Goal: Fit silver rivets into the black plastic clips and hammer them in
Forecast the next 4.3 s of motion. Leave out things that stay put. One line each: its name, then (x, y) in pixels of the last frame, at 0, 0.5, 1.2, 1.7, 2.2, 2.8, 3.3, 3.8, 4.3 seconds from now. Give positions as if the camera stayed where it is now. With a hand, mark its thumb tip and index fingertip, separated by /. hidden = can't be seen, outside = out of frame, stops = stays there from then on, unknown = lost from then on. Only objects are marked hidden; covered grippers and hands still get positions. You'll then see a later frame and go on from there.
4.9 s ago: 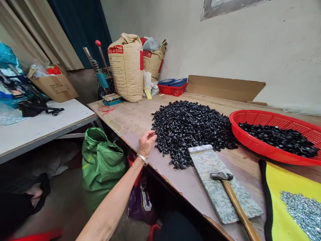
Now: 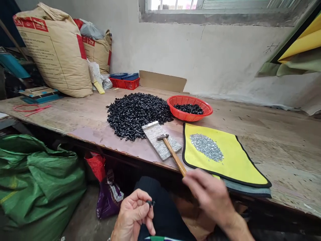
black plastic clip: (150, 203) (138, 192) (128, 185) (131, 188) (131, 192) (135, 196) (134, 198) (134, 200) (134, 203)
left hand: (151, 201)/(150, 201) (138, 191)/(135, 192) (130, 188)/(127, 185) (134, 192)/(130, 188) (134, 195)/(130, 193) (138, 199)/(135, 200) (137, 201)/(133, 200) (137, 199)/(135, 199) (131, 203)/(131, 204)
right hand: (188, 178)/(185, 179) (211, 151)/(211, 155) unknown

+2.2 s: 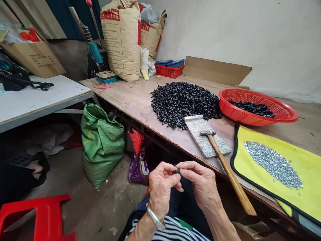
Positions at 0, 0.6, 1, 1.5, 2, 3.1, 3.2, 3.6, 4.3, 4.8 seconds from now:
wooden-handled hammer: (222, 159) (222, 159) (222, 159) (222, 159) (222, 159) (222, 159) (222, 159) (226, 159) (227, 158) (240, 155)
black plastic clip: (177, 171) (179, 176) (177, 178) (178, 179) (178, 182) (201, 158) (203, 152) (203, 146) (200, 143) (198, 143)
small silver rivet: hidden hidden hidden hidden hidden (203, 159) (205, 153) (205, 146) hidden hidden
left hand: (181, 175)/(177, 172) (183, 180)/(180, 180) (180, 182)/(177, 179) (181, 180)/(178, 179) (178, 180)/(175, 182) (205, 160)/(199, 158) (207, 154)/(200, 152) (209, 147)/(200, 145) (202, 145)/(198, 144) (200, 146)/(198, 143)
right hand: (181, 171)/(181, 169) (183, 177)/(183, 176) (180, 176)/(181, 178) (180, 177)/(184, 181) (178, 179)/(180, 186) (215, 160)/(213, 159) (221, 157)/(222, 157) (219, 156)/(224, 161) (229, 163)/(225, 161) (237, 163)/(235, 156)

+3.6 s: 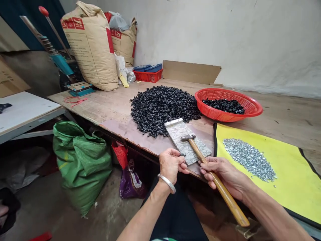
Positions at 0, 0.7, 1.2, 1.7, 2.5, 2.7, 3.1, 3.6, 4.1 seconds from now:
wooden-handled hammer: (207, 165) (207, 164) (216, 162) (210, 164) (217, 164) (206, 165) (205, 165) (202, 160) (204, 163)
black plastic clip: (183, 155) (179, 152) (178, 152) (179, 152) (180, 152) (179, 152) (178, 154) (166, 177) (173, 199)
small silver rivet: (184, 155) hidden hidden (181, 152) (181, 152) (181, 152) (179, 153) (168, 176) (174, 199)
left hand: (187, 156)/(180, 154) (182, 154)/(178, 153) (181, 155)/(178, 153) (181, 155)/(177, 153) (181, 156)/(177, 153) (181, 155)/(177, 153) (181, 154)/(176, 152) (166, 179)/(165, 176) (171, 199)/(173, 200)
right hand: (199, 165)/(204, 168) (208, 172)/(205, 169) (213, 173)/(212, 164) (212, 173)/(209, 163) (211, 176)/(211, 159) (209, 177)/(206, 163) (204, 169)/(202, 163) (201, 163)/(203, 168) (176, 204)/(175, 199)

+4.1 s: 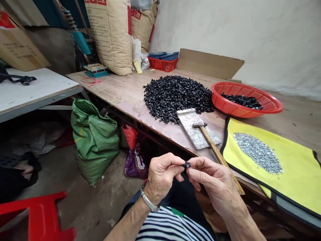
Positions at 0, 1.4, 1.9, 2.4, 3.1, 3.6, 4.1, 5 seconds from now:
black plastic clip: hidden hidden hidden hidden (176, 138) (195, 158) (189, 159) (188, 165)
left hand: (184, 166)/(187, 166) (184, 167)/(182, 166) (165, 120)/(165, 120) (169, 118)/(168, 119) (177, 136)/(175, 135) (197, 155)/(195, 154) (194, 160)/(189, 160) (189, 161)/(188, 165)
right hand: (190, 168)/(188, 166) (257, 90)/(263, 94) (214, 148)/(214, 154) unknown

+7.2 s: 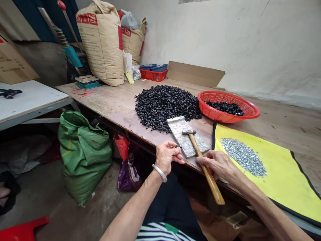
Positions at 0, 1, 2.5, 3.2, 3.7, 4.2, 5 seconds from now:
wooden-handled hammer: (201, 159) (211, 156) (210, 155) (204, 159) (199, 164) (200, 156) (197, 160)
black plastic clip: (180, 147) (181, 145) (180, 145) (179, 146) (179, 146) (168, 164) (166, 177)
small silver rivet: (181, 147) hidden (182, 145) hidden hidden (169, 164) (167, 177)
left hand: (183, 148)/(177, 147) (185, 146)/(180, 145) (183, 148)/(179, 145) (183, 148)/(178, 145) (183, 148)/(178, 145) (170, 167)/(165, 166) (168, 179)/(164, 176)
right hand: (199, 158)/(205, 164) (208, 165)/(206, 155) (209, 167)/(209, 155) (204, 167)/(205, 155) (203, 168)/(201, 161) (200, 156)/(199, 158) (174, 178)/(169, 176)

